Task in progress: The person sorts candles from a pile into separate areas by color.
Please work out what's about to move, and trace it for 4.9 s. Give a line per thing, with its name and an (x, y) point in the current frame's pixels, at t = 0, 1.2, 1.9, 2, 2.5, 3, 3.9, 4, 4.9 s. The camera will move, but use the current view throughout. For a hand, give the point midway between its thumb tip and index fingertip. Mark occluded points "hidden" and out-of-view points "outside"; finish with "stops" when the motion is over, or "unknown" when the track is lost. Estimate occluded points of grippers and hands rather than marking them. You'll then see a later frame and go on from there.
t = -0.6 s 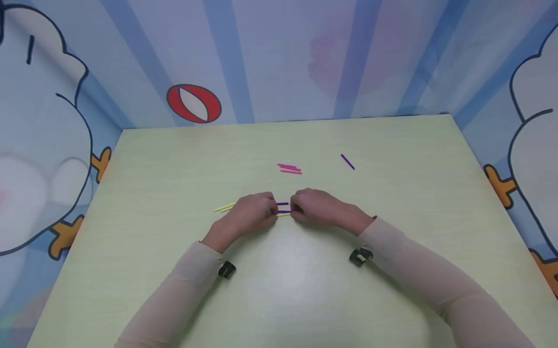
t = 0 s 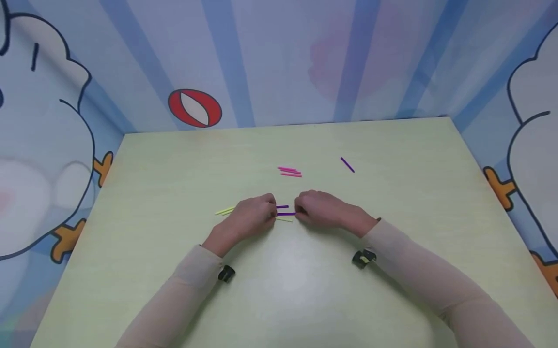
yellow candle: (282, 219) (257, 207) (234, 206) (231, 207) (228, 206) stops
left hand: (274, 215) (252, 207) (228, 207) (227, 207) (224, 205) (226, 206) (226, 206) (227, 205) (263, 203)

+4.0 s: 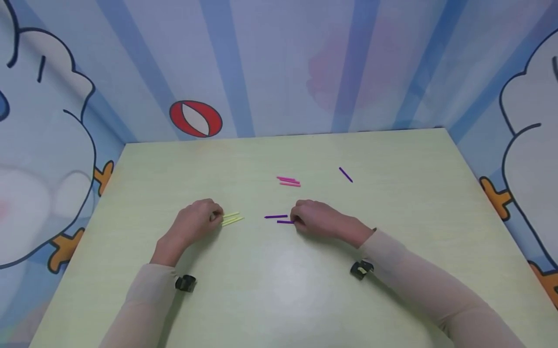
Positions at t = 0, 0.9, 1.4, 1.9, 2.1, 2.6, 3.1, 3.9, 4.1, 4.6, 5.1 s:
purple candle: (288, 222) (287, 222) (288, 222) (288, 224) (288, 224) (300, 223) (322, 220) (343, 223) stops
left hand: (226, 214) (261, 212) (272, 215) (272, 216) stops
right hand: (292, 220) (292, 220) (293, 220) (295, 221) (296, 222) (307, 221) (327, 221) (347, 224) (350, 225) stops

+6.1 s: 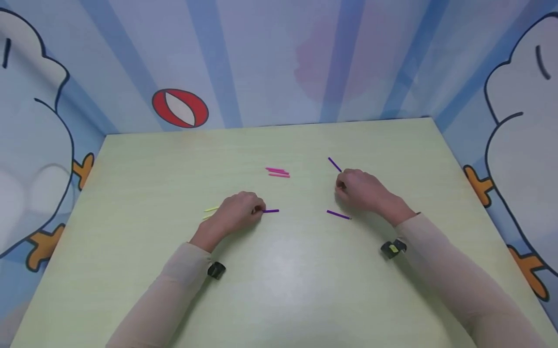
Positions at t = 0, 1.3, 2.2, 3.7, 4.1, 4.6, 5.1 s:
purple candle: (335, 164) (336, 163) (337, 170) (340, 198) (340, 202) stops
right hand: (333, 187) (335, 169) (337, 176) (340, 202) (341, 207) stops

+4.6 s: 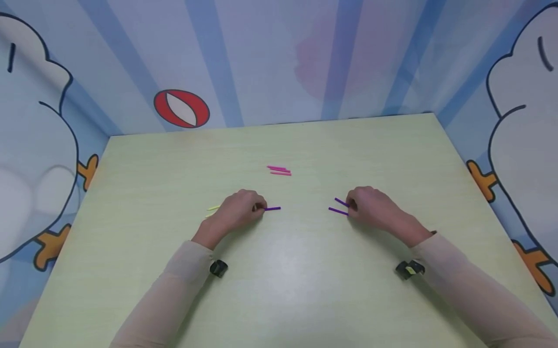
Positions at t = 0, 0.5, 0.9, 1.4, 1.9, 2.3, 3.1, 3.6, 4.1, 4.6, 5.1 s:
right hand: (344, 207) (343, 206) (338, 200) (318, 197) (302, 206) (295, 207) (284, 208) (283, 209) (283, 211) (287, 207) (288, 207)

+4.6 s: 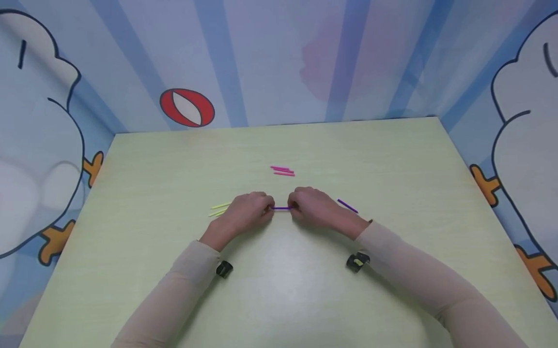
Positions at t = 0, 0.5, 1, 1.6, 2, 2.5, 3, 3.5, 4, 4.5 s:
purple candle: (281, 208) (282, 208) (289, 209) (302, 210) (311, 211) (317, 213) (326, 213) (329, 213) (334, 215) (336, 215)
left hand: (272, 208) (274, 208) (280, 209) (292, 209) (299, 211) (305, 212) (312, 212) (316, 212) stops
right hand: (289, 207) (290, 208) (297, 209) (309, 210) (317, 212) (324, 213) (331, 214) (334, 213) (338, 213) (340, 213)

